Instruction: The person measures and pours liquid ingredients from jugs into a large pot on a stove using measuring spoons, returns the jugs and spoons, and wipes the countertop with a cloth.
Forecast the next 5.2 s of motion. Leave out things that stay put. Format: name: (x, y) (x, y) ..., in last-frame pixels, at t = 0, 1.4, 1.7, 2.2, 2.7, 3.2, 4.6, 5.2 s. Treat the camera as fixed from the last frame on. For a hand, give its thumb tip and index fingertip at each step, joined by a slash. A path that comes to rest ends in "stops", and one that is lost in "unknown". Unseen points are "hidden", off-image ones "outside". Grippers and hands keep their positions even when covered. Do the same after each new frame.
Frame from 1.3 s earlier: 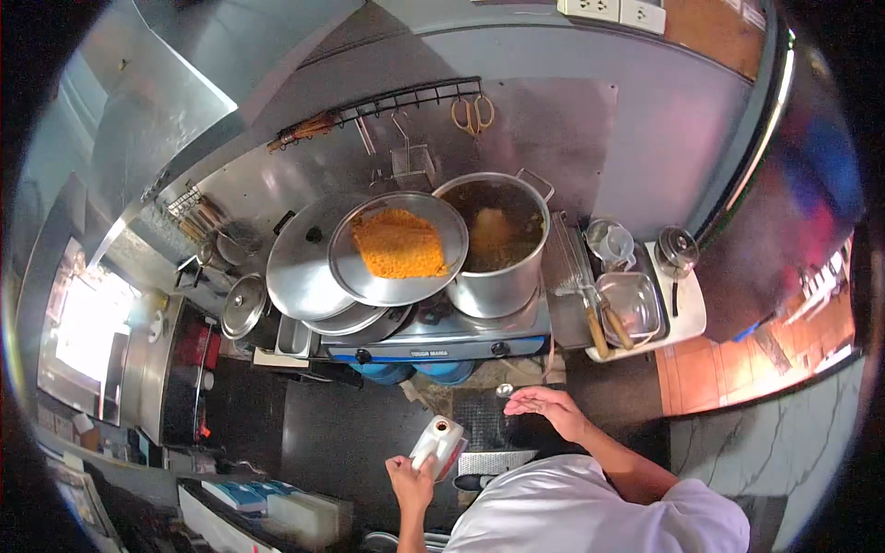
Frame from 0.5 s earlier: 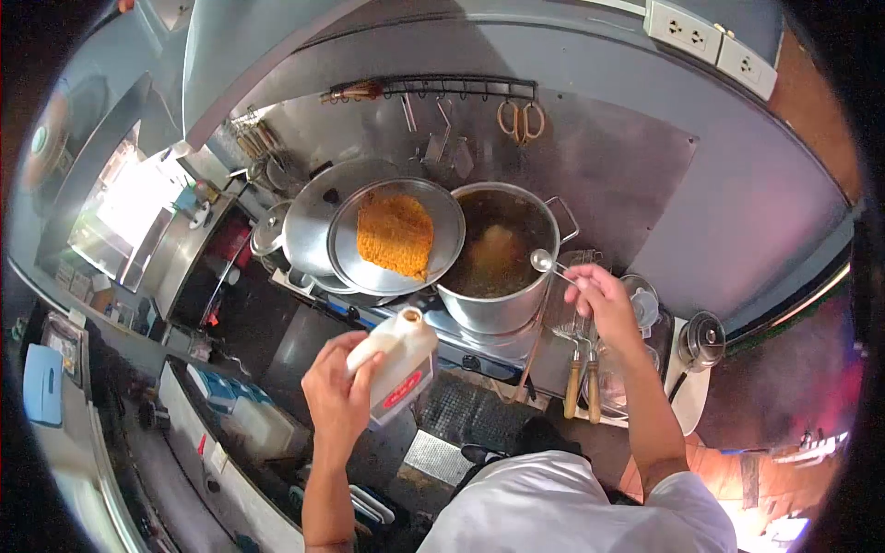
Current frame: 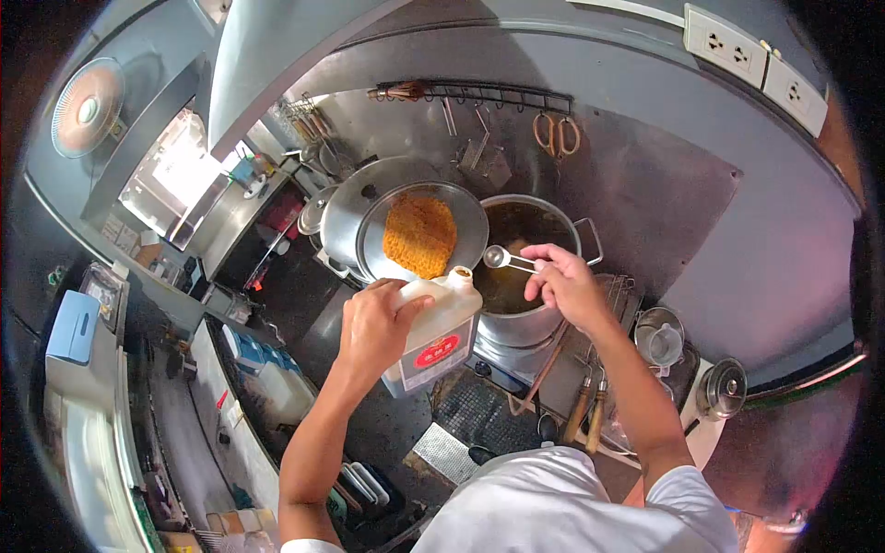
white plastic jug with red label: (433, 333) (457, 311) stops
left hand: (427, 302)/(412, 294) (466, 268)/(438, 268) stops
right hand: (538, 261)/(524, 258) (544, 246)/(528, 249) stops

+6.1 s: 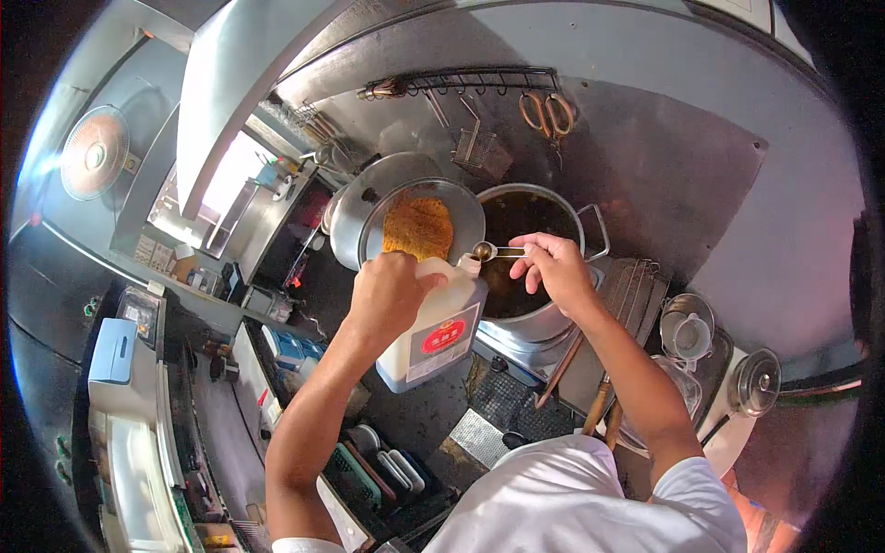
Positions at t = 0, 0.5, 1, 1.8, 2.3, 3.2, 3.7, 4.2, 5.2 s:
white plastic jug with red label: (433, 324) (433, 324) (432, 324) (432, 325) (432, 325) (431, 325) (428, 335) (459, 540) outside
steel measuring spoon: (496, 252) (499, 253) (499, 252) (507, 238) (497, 253) (500, 253) (530, 221) (449, 448) outside
left hand: (444, 280)/(412, 283) (445, 279)/(410, 283) (445, 278)/(410, 283) (442, 280)/(408, 285) (447, 277)/(412, 281) (441, 281)/(409, 284) (409, 323)/(391, 317) unknown
right hand: (528, 245)/(513, 245) (531, 243)/(515, 246) (532, 242)/(516, 246) (543, 260)/(526, 238) (530, 242)/(514, 247) (534, 242)/(519, 245) (568, 244)/(549, 223) unknown

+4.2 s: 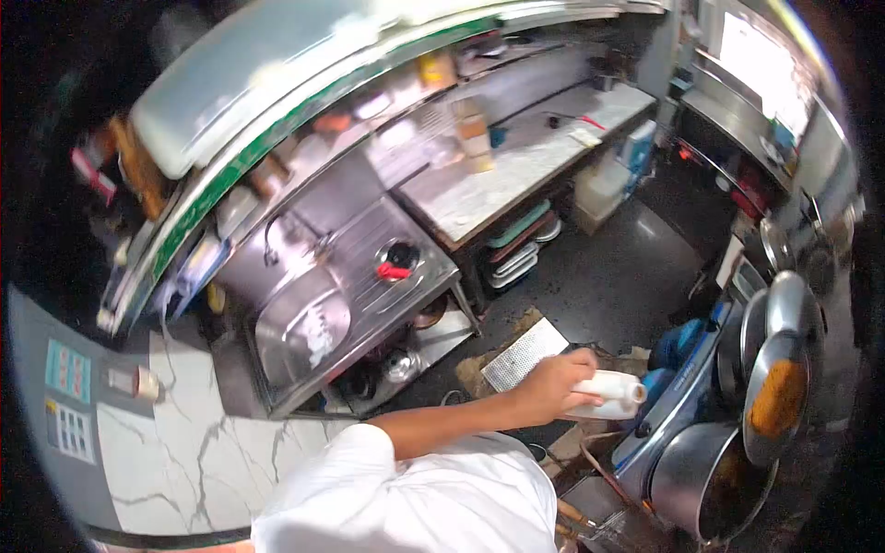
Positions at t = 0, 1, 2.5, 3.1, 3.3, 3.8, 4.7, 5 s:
white plastic jug with red label: (546, 465) (264, 372) (317, 310) (316, 309) (316, 312) (313, 311) (308, 323) (309, 326)
steel measuring spoon: (635, 439) (406, 260) hidden hidden hidden hidden hidden hidden

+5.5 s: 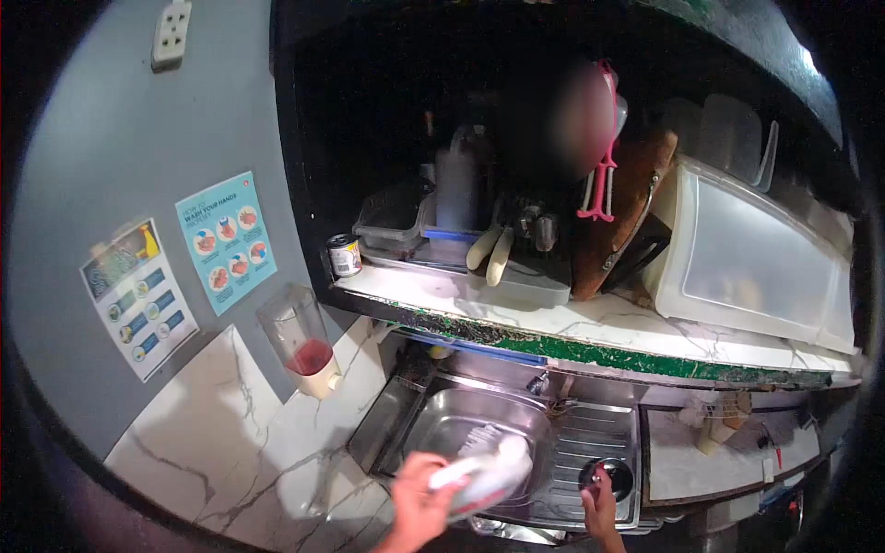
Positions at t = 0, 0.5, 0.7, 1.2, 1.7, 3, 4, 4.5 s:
white plastic jug with red label: (484, 478) (404, 141) (404, 126) hidden hidden hidden hidden hidden
small white jug cap: (514, 448) (417, 52) hidden hidden hidden hidden hidden hidden
left hand: (464, 480)/(454, 475) (368, 92)/(329, 101) (381, 112)/(370, 123) (356, 109)/(347, 117) (634, 531)/(632, 525) (765, 470)/(758, 472) (831, 409)/(828, 408) (768, 442)/(768, 435)
right hand: (579, 499)/(595, 475) (574, 536)/(586, 520) (589, 549)/(599, 537) outside outside unknown

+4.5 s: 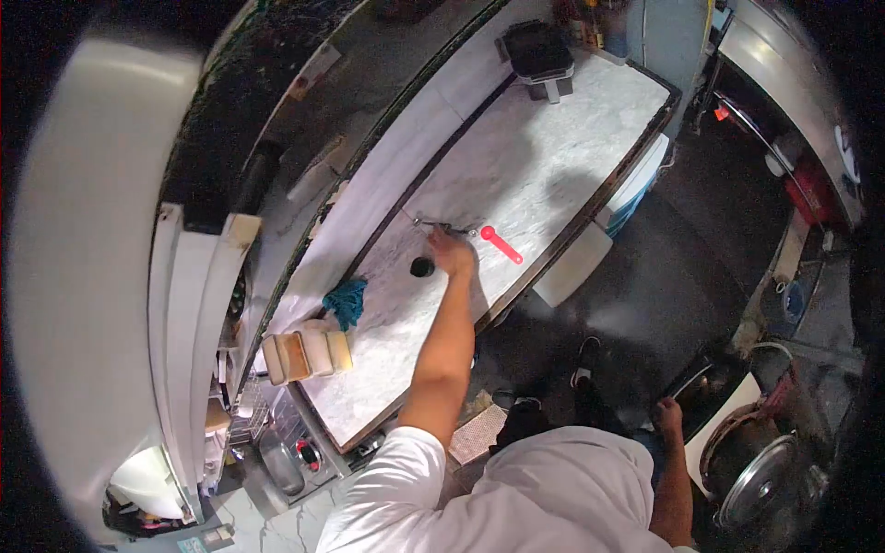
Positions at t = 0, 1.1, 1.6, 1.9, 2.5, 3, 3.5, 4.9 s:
bunch of metal measuring spoons: (445, 227) (461, 276) (480, 295) (476, 367) (437, 468) (416, 517) hidden (292, 466)
red plastic measuring spoon: (501, 245) (501, 245) (484, 246) (445, 342) (439, 499) (403, 518) (397, 513) (289, 463)
small black cup: (422, 267) (422, 267) (422, 267) (422, 267) (415, 287) (288, 471) (263, 463) (296, 467)
left hand: (453, 236)/(443, 227) (467, 226)/(459, 233) (493, 244)/(493, 247) (453, 345)/(443, 333) (441, 497)/(439, 490) (408, 521)/(411, 509) (403, 515)/(401, 505) (299, 471)/(290, 469)
right hand: (658, 404)/(659, 403) (655, 397)/(654, 399) (647, 381)/(649, 377) (536, 309)/(538, 299) (414, 302)/(410, 287) (298, 478)/(278, 463) (267, 467)/(254, 449) (310, 454)/(306, 447)

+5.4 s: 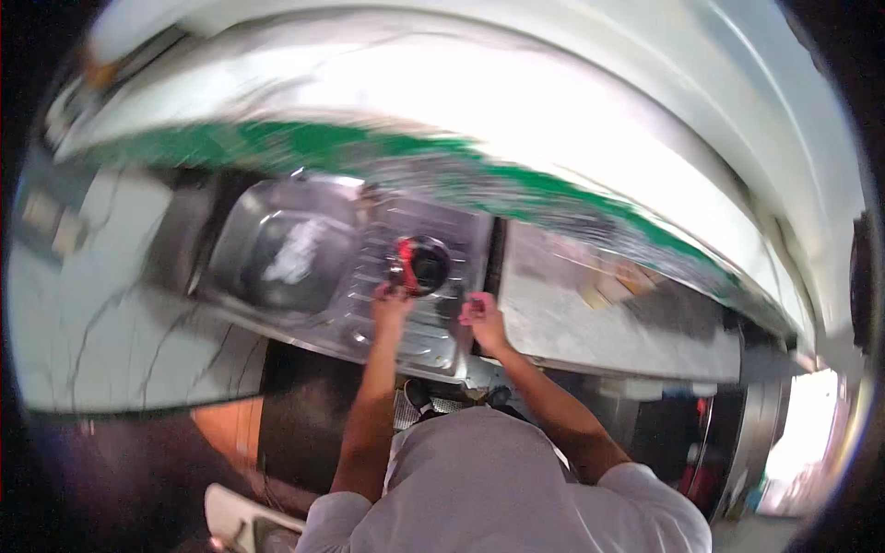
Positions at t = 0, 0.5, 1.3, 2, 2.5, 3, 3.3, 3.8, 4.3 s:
teal cloth: (631, 275) (631, 275) (631, 275) (639, 333) (653, 345) (718, 366) (727, 370) (643, 317) (552, 318)
left hand: (399, 287)/(393, 283) (471, 310)/(465, 302) (464, 419)/(462, 411) unknown
right hand: (467, 313)/(471, 298) (547, 383)/(550, 381) (605, 303)/(630, 305) (624, 319)/(631, 314) (643, 358)/(654, 345) (712, 369)/(718, 365) (723, 365)/(728, 365) (639, 333)/(645, 318) (541, 335)/(553, 316)

